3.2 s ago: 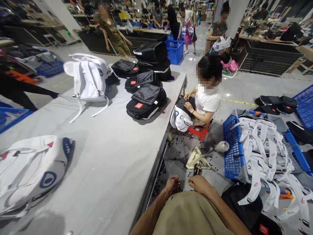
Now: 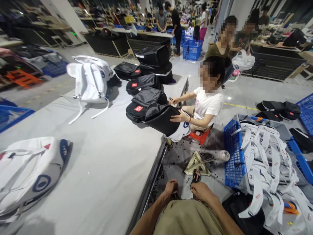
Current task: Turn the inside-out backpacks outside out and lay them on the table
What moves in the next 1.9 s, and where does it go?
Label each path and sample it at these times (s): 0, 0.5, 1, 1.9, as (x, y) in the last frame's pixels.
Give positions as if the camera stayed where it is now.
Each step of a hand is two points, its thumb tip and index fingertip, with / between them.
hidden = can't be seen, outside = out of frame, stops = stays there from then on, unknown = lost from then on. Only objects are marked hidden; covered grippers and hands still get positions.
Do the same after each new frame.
white shark backpack with black lining: (169, 122) (169, 122) (167, 127) (164, 138)
left hand: (179, 180)/(176, 180) (161, 147)/(167, 151) (157, 127)/(161, 129) (155, 148)/(158, 146)

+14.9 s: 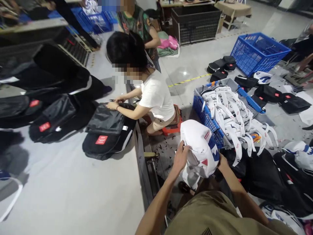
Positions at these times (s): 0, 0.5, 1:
white shark backpack with black lining: (199, 151) (194, 154) (197, 166)
left hand: (187, 147)/(185, 141) (183, 157)/(184, 159) (193, 178)/(188, 162)

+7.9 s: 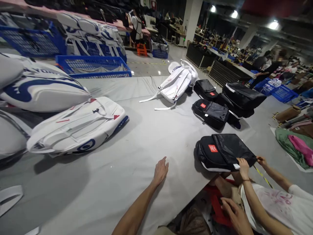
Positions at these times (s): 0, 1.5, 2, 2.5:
white shark backpack with long straps: (175, 85) (150, 79) (128, 89) (128, 89)
half-turned white shark backpack: (189, 70) (189, 70) (181, 72) (177, 73)

